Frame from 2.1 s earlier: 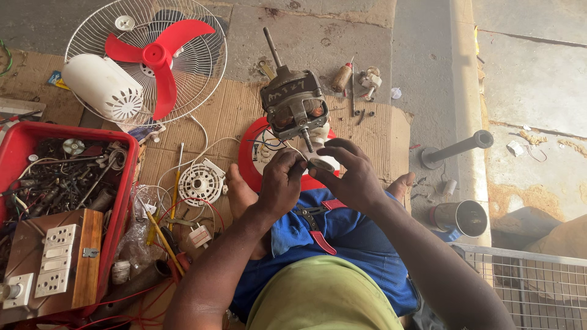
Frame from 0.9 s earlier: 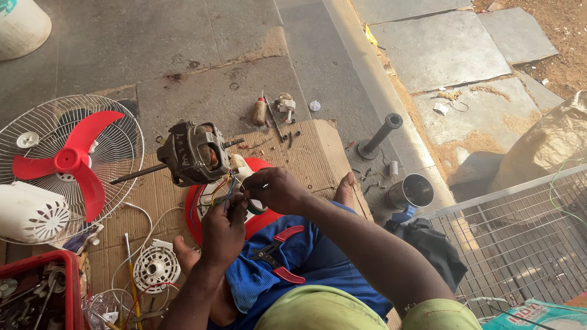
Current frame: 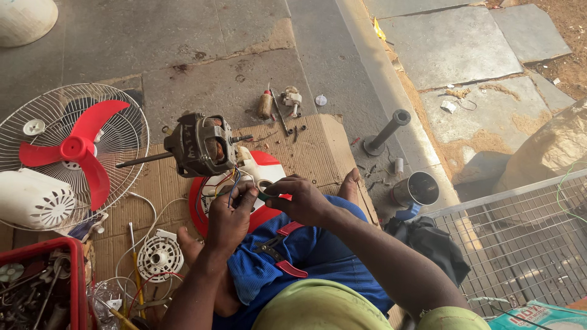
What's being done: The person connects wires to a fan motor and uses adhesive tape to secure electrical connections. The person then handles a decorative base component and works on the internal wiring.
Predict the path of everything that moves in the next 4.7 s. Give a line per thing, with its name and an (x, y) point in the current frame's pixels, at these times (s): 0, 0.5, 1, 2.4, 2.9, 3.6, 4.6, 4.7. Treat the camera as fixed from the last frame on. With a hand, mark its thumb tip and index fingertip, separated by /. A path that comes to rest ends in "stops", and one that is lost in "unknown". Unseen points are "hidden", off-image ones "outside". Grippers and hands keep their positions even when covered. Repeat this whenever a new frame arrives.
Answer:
green adhesive tape roll: (266, 192) (270, 192) (269, 193) hidden hidden (270, 175) (266, 188) (264, 188)
bunch of coloured motor wires: (235, 182) (241, 180) (238, 183) (243, 178) (250, 171) (245, 172) stops
left hand: (254, 192)/(258, 191) (258, 192)/(259, 190) (257, 191)/(258, 190) (263, 185)/(262, 182) (265, 177)/(265, 174) (259, 178)/(263, 178) (259, 180)/(256, 176) (263, 182)/(262, 178)
right hand: (269, 205)/(265, 193) (273, 206)/(273, 196) (274, 206)/(273, 195) (263, 184)/(268, 179) (273, 168)/(270, 168) (268, 172)/(270, 168) (273, 199)/(272, 181) (267, 197)/(270, 176)

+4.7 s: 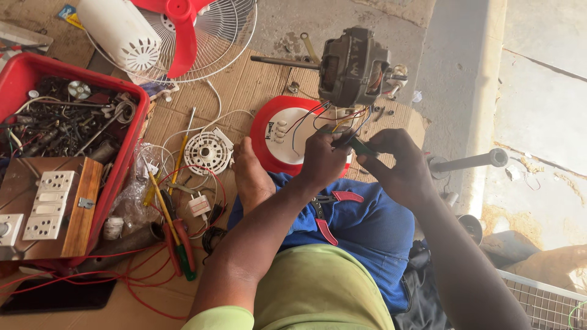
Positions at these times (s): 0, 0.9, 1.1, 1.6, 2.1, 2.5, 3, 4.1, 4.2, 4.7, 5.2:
green adhesive tape roll: (363, 148) (376, 132) (373, 140) (369, 152) (371, 129) (375, 138) (370, 152) (372, 150) (373, 154) (358, 135) (374, 141)
bunch of coloured motor wires: (341, 122) (343, 121) (344, 121) (339, 119) (347, 123) (339, 123) (338, 122) (331, 127) stops
left hand: (353, 141)/(354, 136) (356, 147)/(353, 125) (357, 142)/(357, 137) (354, 139)/(356, 135) (359, 138)/(358, 145) (358, 144)/(357, 134) (352, 142)/(355, 137) (352, 142)/(350, 136) (350, 143)/(355, 140) (352, 151)/(352, 155) (353, 148)/(354, 141)
right hand: (362, 159)/(375, 140) (367, 151)/(371, 140) (364, 156)/(368, 145) (358, 167)/(362, 150) (377, 150)/(378, 122) (364, 158)/(370, 144) (361, 167)/(362, 155) (362, 166)/(367, 146) (358, 168)/(361, 148) (367, 160)/(357, 131) (364, 156)/(365, 145)

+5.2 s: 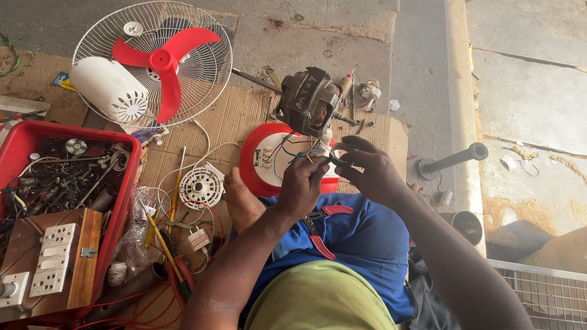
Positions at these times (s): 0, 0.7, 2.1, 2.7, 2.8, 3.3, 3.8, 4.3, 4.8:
green adhesive tape roll: (340, 157) (340, 157) hidden hidden hidden (390, 228) stops
left hand: (327, 165)/(329, 159) (329, 160)/(331, 153) (322, 150)/(321, 155) (329, 161)/(330, 160) (328, 163)/(330, 162) (321, 168)/(320, 158) (309, 161)/(310, 157) (307, 158)/(312, 158) (306, 151)/(311, 148)
right hand: (340, 171)/(339, 161) (336, 173)/(335, 155) (329, 239)/(329, 236) (369, 222)/(380, 207) (361, 205)/(371, 192) (328, 143)/(331, 139) (337, 153)/(332, 145) (325, 155)/(316, 150) (319, 155)/(315, 147)

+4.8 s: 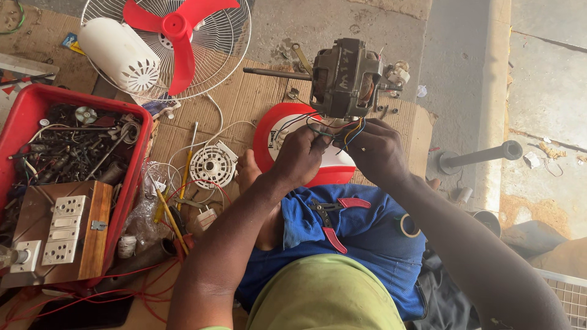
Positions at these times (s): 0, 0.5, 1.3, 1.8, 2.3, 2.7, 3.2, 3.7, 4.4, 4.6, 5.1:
bunch of coloured motor wires: (341, 132) (341, 135) (341, 132) (331, 124) (321, 122) (319, 121) (317, 120) (328, 124) (348, 134) (348, 135) (338, 134)
left hand: (328, 137)/(332, 134) (332, 144)/(335, 137) (335, 147)/(337, 139) (321, 141)/(314, 136) (321, 140)/(316, 132) (316, 141)/(314, 130) (317, 142)/(314, 132) (310, 152)/(306, 135) (308, 147)/(306, 133) (310, 141)/(309, 129) (293, 115)/(291, 104)
right hand: (342, 143)/(339, 134) (341, 147)/(340, 134) (344, 147)/(345, 138) (340, 140)/(346, 129) (325, 135)/(324, 134) (327, 133)/(329, 139) (325, 134)/(327, 139) (331, 130)/(334, 140) (374, 155)/(374, 152) (350, 156)/(353, 145) (355, 158)/(354, 156)

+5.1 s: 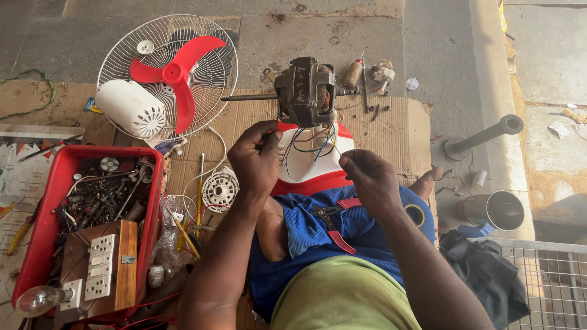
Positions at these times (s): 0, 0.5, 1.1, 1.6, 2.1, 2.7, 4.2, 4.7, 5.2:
bunch of coloured motor wires: (316, 142) (319, 143) (333, 129) (330, 120) (329, 137) (335, 134) (333, 136) (334, 138) (339, 138)
left hand: (278, 132)/(274, 123) (290, 138)/(290, 131) (325, 131)/(319, 123) (321, 133)/(327, 132) (317, 134)/(322, 129) (327, 133)/(329, 128) (329, 128)/(336, 125) (325, 131)/(335, 132) (334, 127)/(342, 131)
right hand: (342, 161)/(344, 159) (349, 158)/(348, 157) (315, 161)/(317, 158) (318, 124)/(322, 119) (336, 131)/(331, 124) (341, 123)/(345, 111) (343, 126)/(338, 123) (347, 121)/(342, 122) (347, 122)/(349, 118)

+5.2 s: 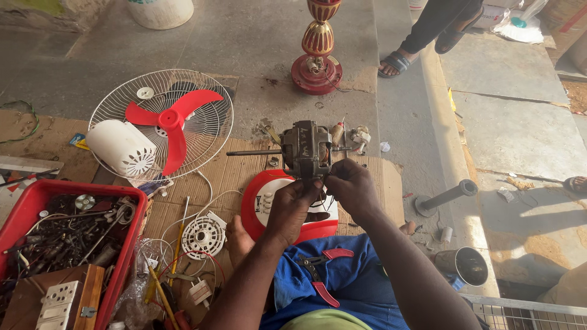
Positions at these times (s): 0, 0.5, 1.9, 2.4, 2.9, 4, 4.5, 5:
grey metal fan motor: (306, 150) (306, 150) (306, 150) (306, 150) (295, 158) (185, 142) (175, 137) hidden
red and white fan base: (284, 205) (284, 205) (284, 205) (284, 205) (284, 205) (234, 196) (215, 138) (209, 138)
bunch of coloured motor wires: (321, 192) (322, 191) (317, 194) (309, 196) (306, 221) (208, 206) hidden hidden
red and gold decorative lamp base: (317, 48) (317, 48) (317, 48) (317, 48) (317, 48) (317, 48) (317, 48) (307, 55)
left hand: (317, 183)/(323, 187) (315, 184)/(320, 187) (311, 193)/(315, 188) (270, 178)/(258, 169) (280, 168)/(281, 163) (169, 140)/(178, 137) (153, 141)/(176, 130) (163, 138)/(177, 132)
right hand: (328, 179)/(330, 175) (330, 190)/(326, 183) (338, 190)/(338, 189) (334, 206)/(331, 204) (327, 225)/(330, 213) (211, 216)/(232, 183) (303, 100)/(306, 92) (320, 37)/(325, 31)

